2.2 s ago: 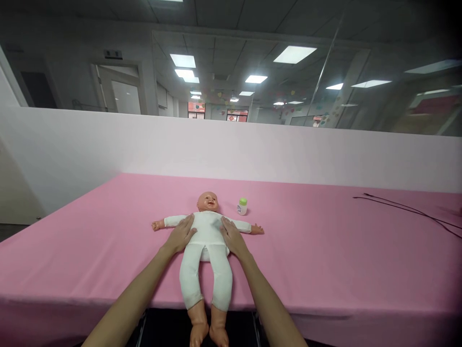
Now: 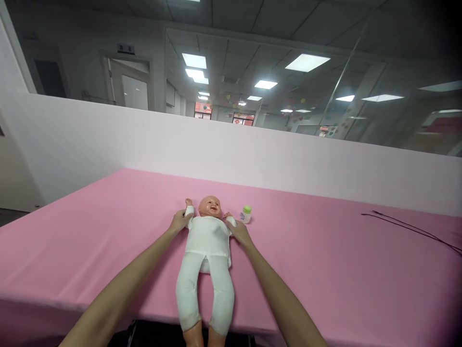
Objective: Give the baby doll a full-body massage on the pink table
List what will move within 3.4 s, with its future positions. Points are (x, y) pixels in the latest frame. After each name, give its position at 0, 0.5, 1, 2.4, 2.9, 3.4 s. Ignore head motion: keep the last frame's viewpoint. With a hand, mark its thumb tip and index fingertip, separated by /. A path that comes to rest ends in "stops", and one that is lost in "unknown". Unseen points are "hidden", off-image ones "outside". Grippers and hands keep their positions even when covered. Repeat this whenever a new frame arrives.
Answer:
left hand: (195, 214)/(191, 216) (180, 241)/(185, 242) (194, 212)/(191, 220) (189, 219)/(192, 219) (186, 222)/(188, 210) (172, 215)/(166, 208)
right hand: (226, 219)/(227, 224) (234, 247)/(231, 247) (227, 219)/(230, 227) (230, 231)/(228, 227) (235, 230)/(234, 225) (255, 227)/(257, 225)

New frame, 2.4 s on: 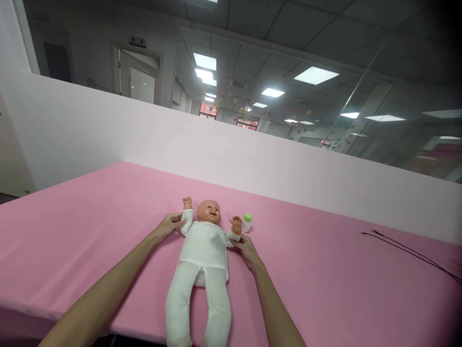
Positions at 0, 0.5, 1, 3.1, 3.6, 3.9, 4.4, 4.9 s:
baby doll in white outfit: (204, 261) (203, 262) (203, 262) (195, 279) (195, 279) (195, 279) (201, 266) (202, 261)
left hand: (187, 223)/(189, 222) (183, 226)/(186, 213) (168, 216)/(162, 208) (207, 249)/(225, 235) (187, 297)/(233, 286) (188, 276)/(213, 254) (211, 241)/(212, 231) (207, 239)/(203, 226)
right hand: (229, 240)/(227, 235) (234, 239)/(233, 233) (255, 237)/(256, 234) (202, 260)/(212, 232) (185, 296)/(195, 255) outside/(158, 306) (204, 250)/(199, 234) (207, 239)/(211, 226)

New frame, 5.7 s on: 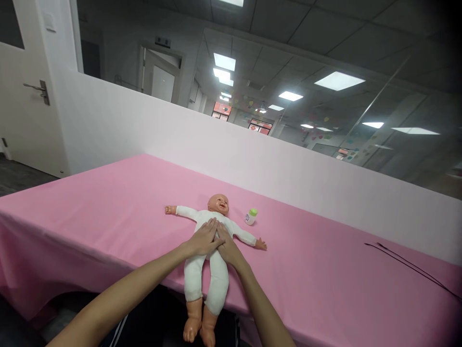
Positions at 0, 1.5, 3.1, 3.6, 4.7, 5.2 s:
left hand: (226, 238)/(221, 221) (209, 228)/(203, 218) (189, 333)/(195, 318) (198, 237)/(201, 233) (174, 284)/(179, 276) (201, 226)/(202, 232)
right hand: (213, 236)/(214, 221) (224, 230)/(228, 223) unknown

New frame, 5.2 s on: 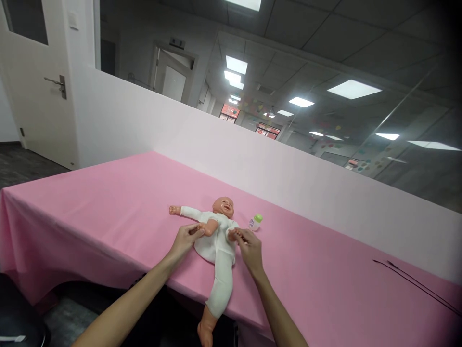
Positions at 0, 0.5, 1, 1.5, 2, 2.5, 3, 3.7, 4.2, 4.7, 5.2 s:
left hand: (207, 229)/(207, 235) (164, 294)/(166, 292) (211, 221)/(210, 228) unknown
right hand: (235, 232)/(233, 231) (266, 233)/(267, 240) (222, 243)/(217, 241) (265, 232)/(268, 240) (227, 238)/(223, 235) (263, 228)/(263, 233) (245, 226)/(243, 225) (265, 236)/(265, 242) (234, 233)/(231, 232) (267, 234)/(267, 239) (250, 227)/(249, 226)

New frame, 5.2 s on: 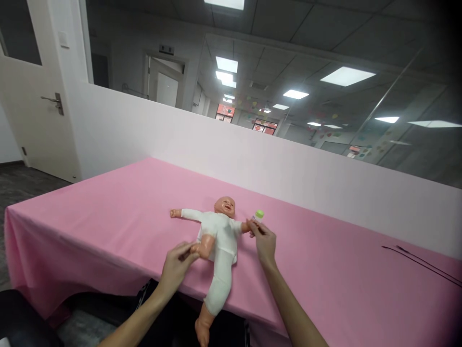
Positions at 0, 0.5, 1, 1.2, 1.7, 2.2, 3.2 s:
left hand: (200, 251)/(201, 250) (193, 259)/(194, 257) (183, 334)/(187, 310) (179, 276)/(184, 263) (183, 216)/(180, 212) (193, 205)/(188, 207) (199, 205)/(197, 207)
right hand: (250, 223)/(249, 223) (260, 223)/(260, 226) (267, 239)/(273, 239) (257, 268)/(254, 272) (227, 314)/(204, 313) (260, 321)/(259, 299) (240, 331)/(239, 308)

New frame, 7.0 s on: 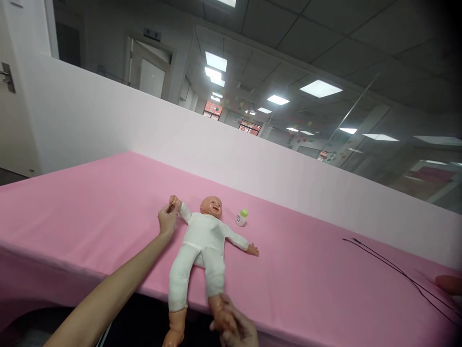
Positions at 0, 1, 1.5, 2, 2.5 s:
left hand: (180, 203)/(180, 208) (184, 204)/(184, 205) (202, 227)/(204, 226) (171, 202)/(162, 196) (173, 203)/(165, 200)

